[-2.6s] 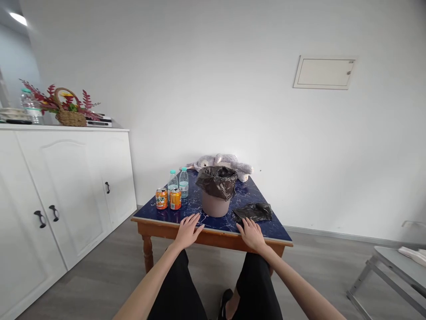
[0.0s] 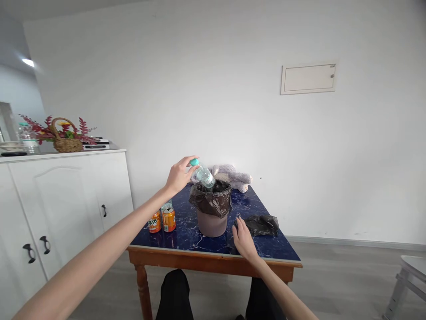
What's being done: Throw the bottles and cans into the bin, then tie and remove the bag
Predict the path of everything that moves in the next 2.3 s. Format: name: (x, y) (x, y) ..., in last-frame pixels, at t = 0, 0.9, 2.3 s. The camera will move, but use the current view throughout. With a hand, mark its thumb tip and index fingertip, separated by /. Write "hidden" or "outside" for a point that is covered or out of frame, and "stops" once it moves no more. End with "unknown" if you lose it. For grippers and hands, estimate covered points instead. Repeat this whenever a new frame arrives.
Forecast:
clear plastic bottle with teal cap: (204, 175) (207, 195) (207, 195)
clear plastic bottle with teal cap: (166, 205) (166, 205) (203, 172)
left hand: (199, 166)/(199, 158) (206, 184)/(206, 185) (198, 168)/(198, 164)
right hand: (234, 226)/(236, 218) (215, 181)/(218, 176) (217, 177)/(218, 175)

